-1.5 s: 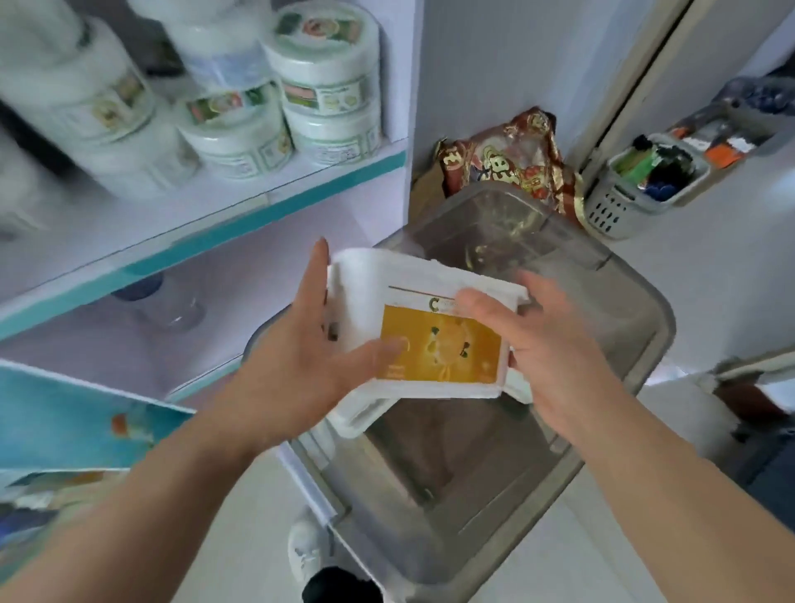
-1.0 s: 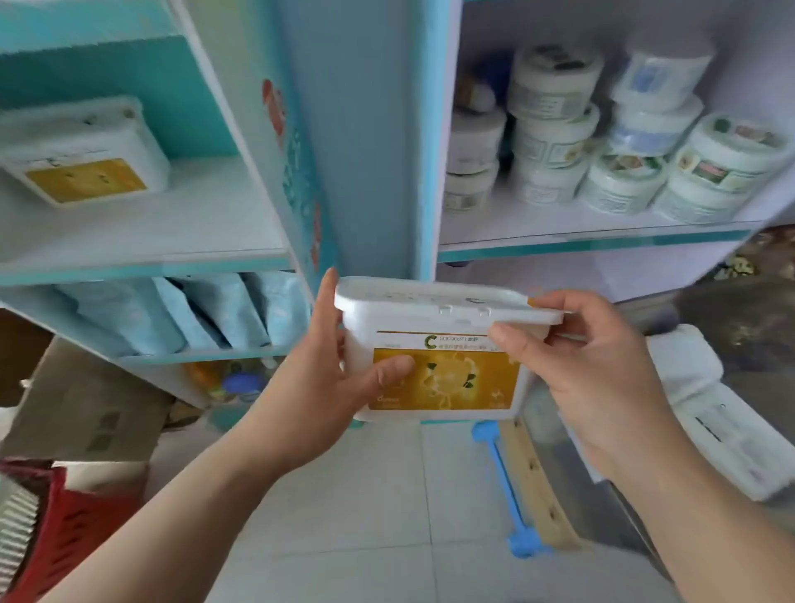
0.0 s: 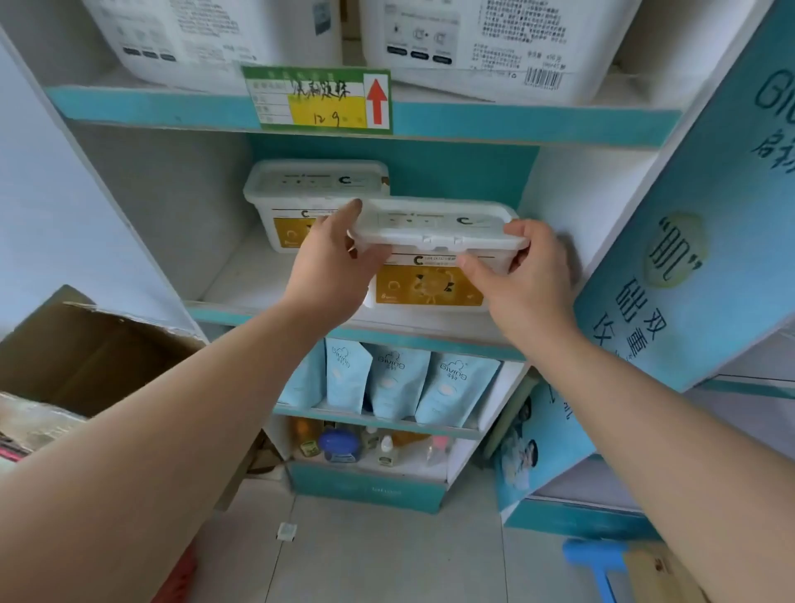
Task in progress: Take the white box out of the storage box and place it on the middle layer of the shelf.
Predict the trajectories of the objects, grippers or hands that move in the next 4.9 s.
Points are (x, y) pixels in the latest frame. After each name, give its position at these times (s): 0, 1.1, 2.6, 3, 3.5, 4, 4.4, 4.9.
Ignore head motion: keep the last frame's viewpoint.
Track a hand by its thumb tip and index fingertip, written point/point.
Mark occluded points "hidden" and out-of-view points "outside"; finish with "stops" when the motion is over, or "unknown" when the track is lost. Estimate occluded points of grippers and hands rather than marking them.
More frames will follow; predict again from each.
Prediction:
white box with yellow label: (435, 252) (458, 224) hidden hidden hidden hidden hidden hidden
left hand: (386, 244)/(357, 193) (415, 241)/(384, 189) outside outside outside outside outside outside
right hand: (453, 249)/(500, 223) (461, 251)/(515, 200) outside outside outside outside outside outside

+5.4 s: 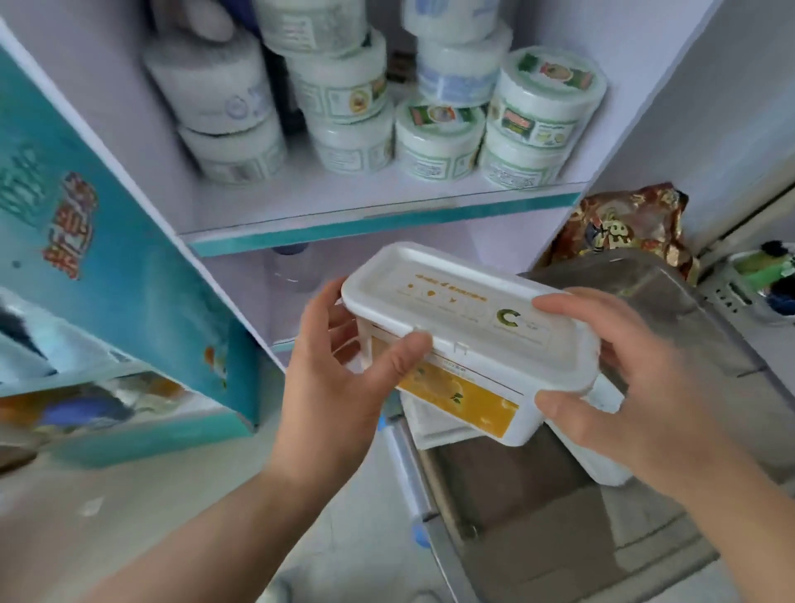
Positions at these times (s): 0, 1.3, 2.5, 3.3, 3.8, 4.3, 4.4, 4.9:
white box with yellow label: (466, 342) outside hidden hidden hidden hidden hidden hidden
white box with yellow label: (435, 425) (435, 425) (435, 425) (464, 405) (504, 387) (488, 429) stops
left hand: (431, 342)/(373, 280) outside (200, 412)/(228, 371) (468, 396)/(432, 383) (487, 367)/(470, 375) (464, 392)/(447, 404) (463, 393)/(451, 409) (478, 368)/(448, 390)
right hand: (545, 410)/(532, 309) outside (312, 444)/(371, 389) (496, 385)/(507, 361) (540, 360)/(535, 373) (520, 386)/(529, 407) (519, 391)/(524, 407) (524, 395)/(523, 412)

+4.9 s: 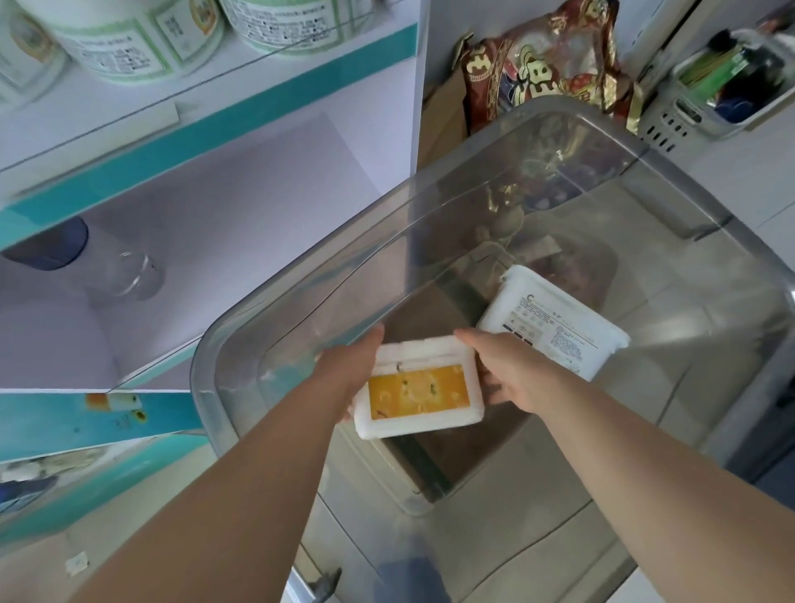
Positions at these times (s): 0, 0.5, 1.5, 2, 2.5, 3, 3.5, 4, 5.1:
white box with yellow label: (417, 388) (422, 380) hidden outside outside outside stops
white box with yellow label: (554, 326) (554, 326) (554, 326) (554, 326) (554, 326) (554, 326) (554, 326) (554, 326) (502, 324)
left hand: (387, 326)/(367, 356) (387, 328)/(363, 337) unknown
right hand: (452, 337)/(458, 352) (468, 353)/(486, 373) unknown

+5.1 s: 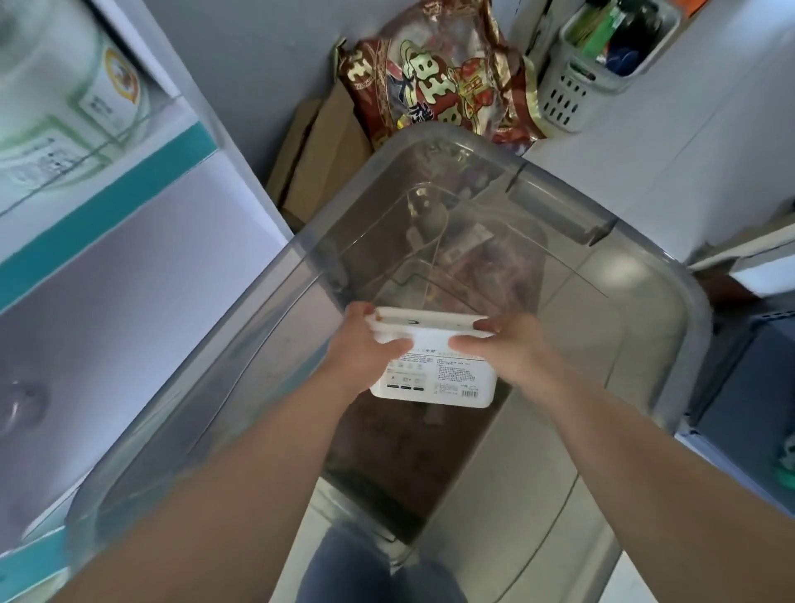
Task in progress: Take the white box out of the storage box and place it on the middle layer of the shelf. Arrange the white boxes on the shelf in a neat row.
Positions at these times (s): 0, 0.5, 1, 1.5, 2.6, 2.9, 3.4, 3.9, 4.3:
white box with yellow label: (434, 357) (246, 595) hidden hidden hidden hidden hidden hidden hidden
left hand: (412, 342)/(381, 311) outside unknown
right hand: (452, 340)/(462, 333) (391, 602)/(402, 454) unknown

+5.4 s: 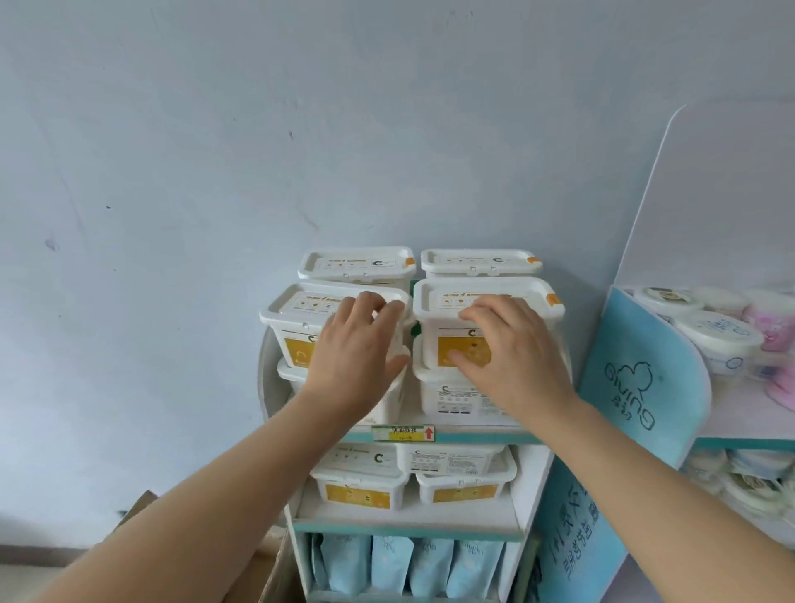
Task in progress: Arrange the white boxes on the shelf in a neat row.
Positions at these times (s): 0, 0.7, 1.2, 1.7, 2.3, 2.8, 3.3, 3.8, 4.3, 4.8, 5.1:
white box with yellow label: (325, 323) (353, 331) (332, 320) (254, 350) (225, 349) (215, 358) (186, 354) (191, 352) (231, 328) (325, 320) (325, 321)
white box with yellow label: (311, 385) (311, 385) (311, 385) (353, 381) (330, 392) (329, 395) (325, 391) (353, 385) stops
left hand: (402, 359)/(393, 310) (325, 345)/(307, 318) (300, 327)/(272, 308) (224, 360)/(197, 344) (196, 361)/(165, 344) (192, 369)/(162, 353) (168, 361)/(132, 346) (178, 358)/(144, 345) (221, 335)/(194, 323) (332, 319)/(309, 308) (334, 318)/(311, 309)
right hand: (454, 354)/(466, 319) (366, 344)/(379, 304) (363, 351)/(370, 296) (386, 387)/(385, 368) (329, 393)/(331, 378) (329, 407)/(346, 386) (329, 400)/(327, 376) (356, 388)/(359, 354) (337, 354)/(348, 310) (396, 324)/(386, 295) (393, 313)/(391, 301)

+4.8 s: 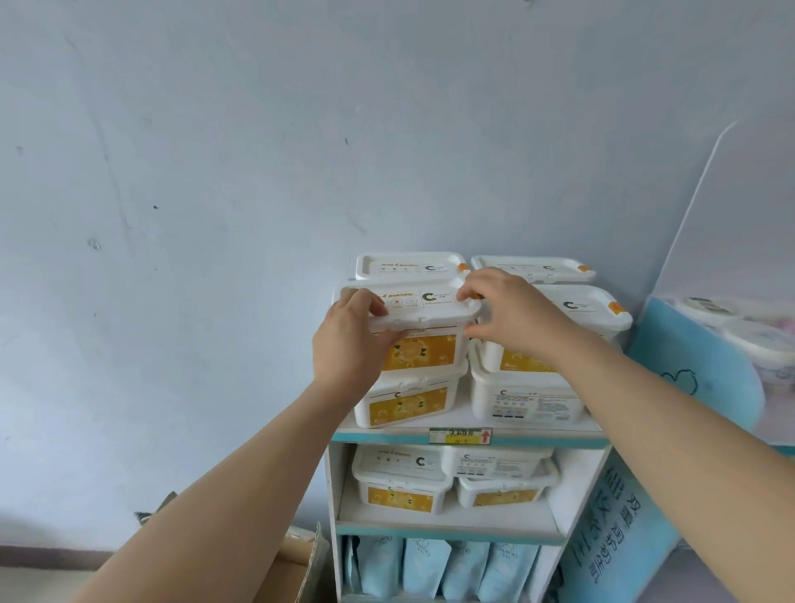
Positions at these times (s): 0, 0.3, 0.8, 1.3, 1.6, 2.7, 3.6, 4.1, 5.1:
white box with yellow label: (559, 326) (559, 326) (559, 326) (559, 326) (559, 326) (541, 329) (546, 280) (514, 271) (499, 272)
white box with yellow label: (410, 326) (413, 325) (416, 335) (414, 327) (409, 327) (555, 347) stops
white box with yellow label: (528, 394) (528, 394) (528, 394) (528, 394) (528, 394) (528, 394) (561, 386) (558, 386) (547, 397)
left hand: (404, 324)/(383, 313) (403, 323)/(380, 314) (391, 391)/(371, 320) (375, 379)/(365, 302) (378, 377)/(369, 306) (526, 351)/(502, 313) (543, 300)/(535, 283) (510, 289)/(502, 273) (496, 291)/(486, 273)
right hand: (465, 330)/(455, 301) (459, 319)/(456, 308) (446, 330)/(456, 316) (444, 330)/(457, 316) (451, 332)/(457, 315) (593, 345)/(610, 322) (601, 362)/(597, 325) (574, 375)/(588, 369) (583, 411)/(556, 374)

